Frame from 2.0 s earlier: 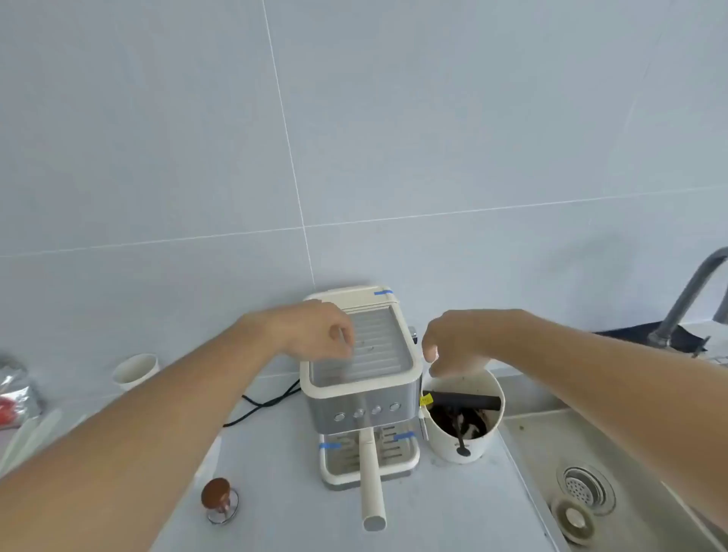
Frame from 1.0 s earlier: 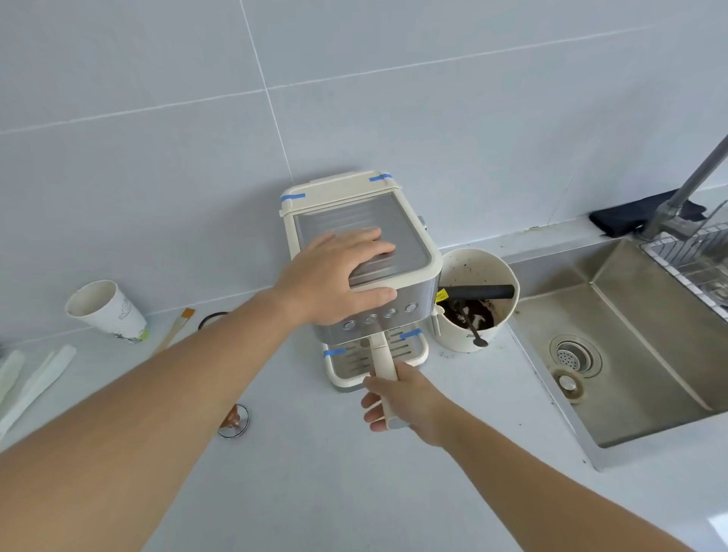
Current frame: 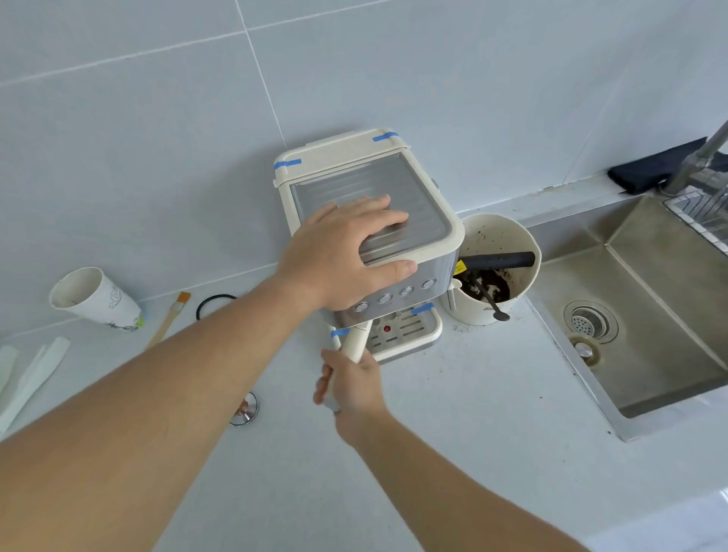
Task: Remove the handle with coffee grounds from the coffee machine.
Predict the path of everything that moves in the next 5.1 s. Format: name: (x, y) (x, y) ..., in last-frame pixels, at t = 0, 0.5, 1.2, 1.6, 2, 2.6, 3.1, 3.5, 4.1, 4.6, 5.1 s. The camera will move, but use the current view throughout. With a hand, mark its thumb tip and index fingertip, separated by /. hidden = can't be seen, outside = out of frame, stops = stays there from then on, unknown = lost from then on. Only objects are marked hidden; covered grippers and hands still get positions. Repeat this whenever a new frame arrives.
cream-handled portafilter: (356, 340) (339, 339) (404, 403) (490, 424) (593, 384) (630, 282) (581, 262) (562, 242) (547, 244) stops
left hand: (413, 259)/(407, 210) (411, 262)/(404, 212) (407, 256)/(401, 210) (406, 250)/(397, 205) (417, 224)/(396, 200) (424, 221)/(392, 191) stops
right hand: (324, 364)/(334, 362) (303, 341)/(316, 339) (382, 456)/(398, 444) (479, 488)/(489, 474) (584, 451)/(559, 433) (612, 342)/(568, 317) (561, 287)/(546, 287) (553, 284)/(544, 255) (549, 279)/(542, 250) (551, 276)/(543, 247) (550, 277)/(544, 243)

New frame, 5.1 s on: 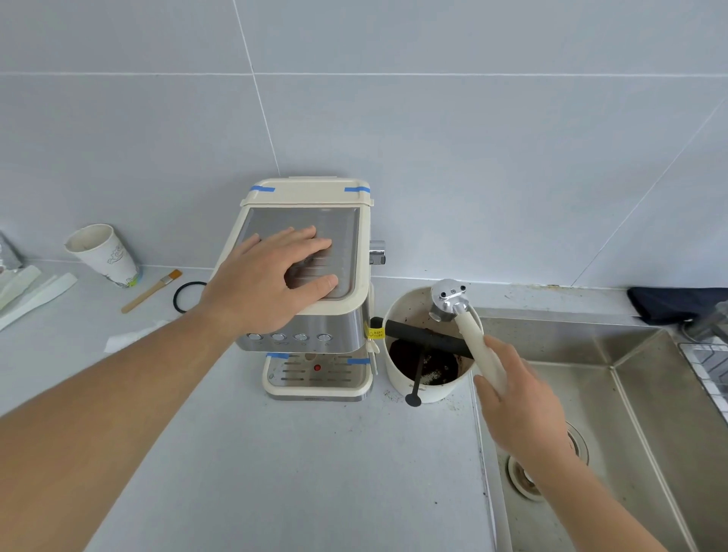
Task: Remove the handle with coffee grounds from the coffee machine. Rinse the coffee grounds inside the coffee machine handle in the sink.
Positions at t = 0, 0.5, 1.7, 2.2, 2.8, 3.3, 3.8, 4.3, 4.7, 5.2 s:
cream-handled portafilter: (474, 339) (466, 343) (474, 374) (469, 396) (554, 413) outside outside outside outside outside
left hand: (330, 277)/(328, 237) (331, 278)/(329, 239) (330, 278)/(328, 240) (329, 278)/(328, 244) (328, 274)/(327, 245) (598, 365)/(604, 359) outside outside outside outside
right hand: (479, 378)/(483, 341) (475, 381)/(478, 346) (474, 398)/(464, 400) (465, 437)/(437, 410) (549, 459)/(524, 452) outside outside outside outside outside

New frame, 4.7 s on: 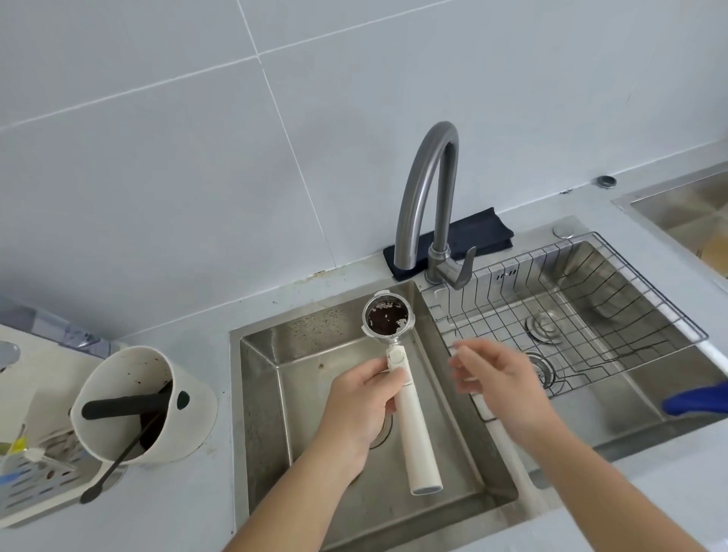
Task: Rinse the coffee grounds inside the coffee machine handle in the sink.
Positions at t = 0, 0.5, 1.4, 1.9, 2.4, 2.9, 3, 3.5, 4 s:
cream-handled portafilter: (404, 389) (396, 374) (401, 369) (402, 366) (405, 367) (410, 372) (410, 371) (389, 376) (391, 371)
left hand: (405, 374)/(416, 373) (398, 362)/(407, 351) (405, 355)/(413, 344) (407, 351)/(416, 342) (409, 355)/(419, 345) (416, 354)/(429, 350) (415, 352)/(428, 348) (402, 356)/(409, 352) (399, 358)/(410, 346)
right hand: (463, 354)/(453, 351) (466, 247)/(473, 237) (472, 259)/(476, 253) (472, 260)/(476, 256) stops

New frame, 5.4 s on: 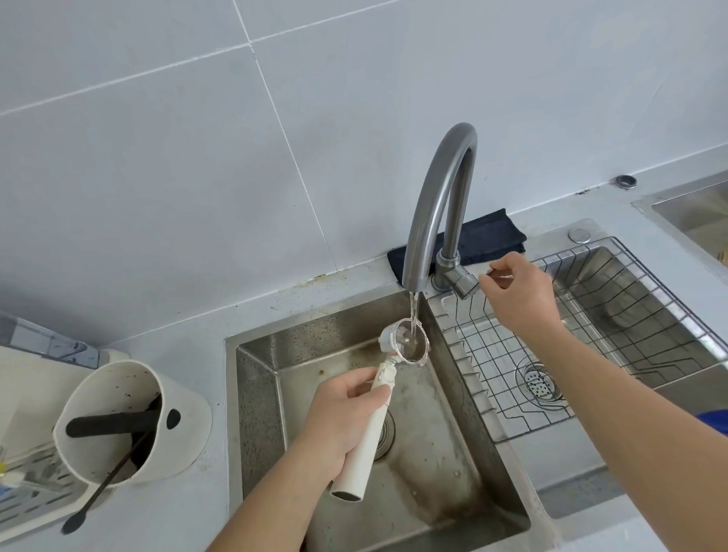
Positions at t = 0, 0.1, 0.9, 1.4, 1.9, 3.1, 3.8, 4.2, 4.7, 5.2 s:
cream-handled portafilter: (379, 404) (380, 403) (410, 384) (414, 389) (404, 400) (380, 386) (409, 373) (411, 389) (400, 401) (384, 398)
left hand: (392, 386)/(392, 369) (391, 385)/(393, 366) (420, 369)/(428, 349) (422, 366)/(435, 372) (415, 381)/(421, 375) (388, 371)/(387, 343) (414, 356)/(424, 339) (417, 367)/(431, 365) (410, 379)/(418, 374) (396, 380)/(399, 356)

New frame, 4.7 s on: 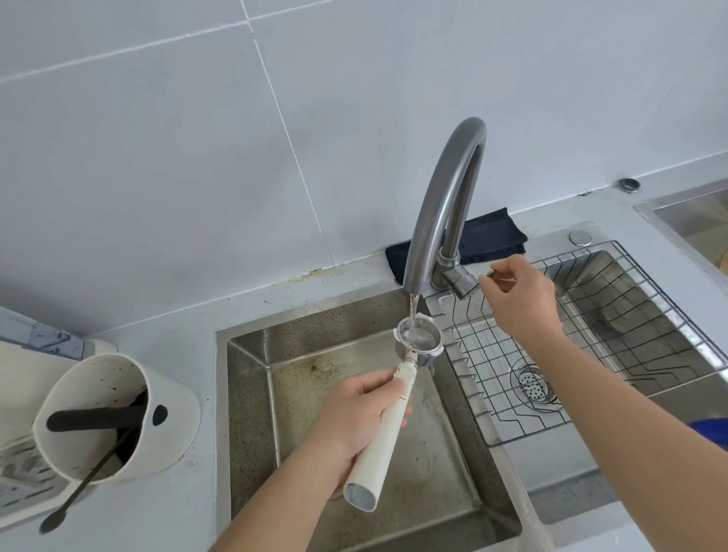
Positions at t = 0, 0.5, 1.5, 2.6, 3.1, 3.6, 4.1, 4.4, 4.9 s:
cream-handled portafilter: (396, 405) (379, 402) (409, 387) (390, 412) (389, 394) (387, 394) (372, 406) (362, 410) (339, 397)
left hand: (407, 382)/(416, 378) (393, 383)/(397, 358) (415, 365)/(430, 363) (398, 389)/(411, 382) (399, 379)/(404, 357) (399, 381)/(405, 352) (381, 392)/(387, 364) (371, 393)/(380, 374) (355, 403)/(354, 370)

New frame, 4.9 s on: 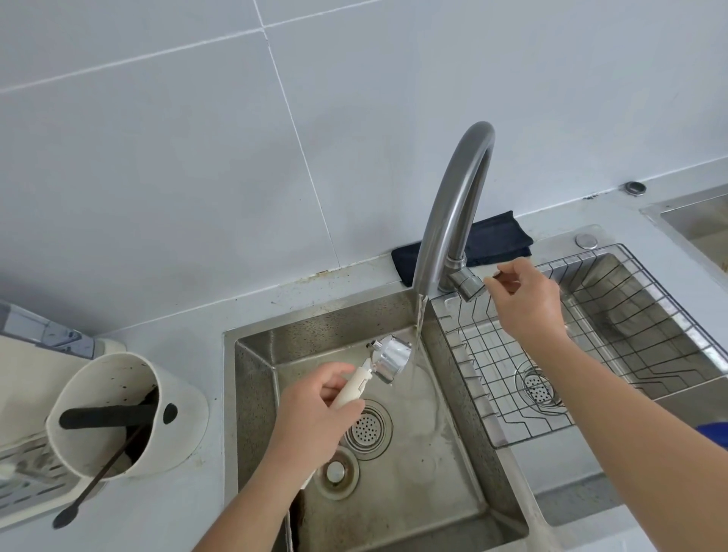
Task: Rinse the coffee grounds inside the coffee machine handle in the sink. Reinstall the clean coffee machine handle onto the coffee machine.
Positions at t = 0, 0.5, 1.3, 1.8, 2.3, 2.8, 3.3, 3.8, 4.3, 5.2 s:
cream-handled portafilter: (347, 397) (341, 405) (355, 402) (354, 402) (348, 410) (316, 444) (287, 482) outside outside outside
left hand: (363, 403)/(362, 371) (351, 396)/(349, 368) (362, 389)/(365, 372) (359, 387)/(360, 369) (354, 395)/(355, 375) (323, 425)/(327, 403) (291, 458)/(291, 432) (184, 539)/(186, 504) outside outside
right hand: (489, 278)/(496, 274) (488, 278)/(496, 275) (489, 277)/(496, 272) (483, 268)/(491, 259) (485, 268)/(496, 259) (482, 290)/(500, 263) (348, 460)/(340, 466) outside outside outside

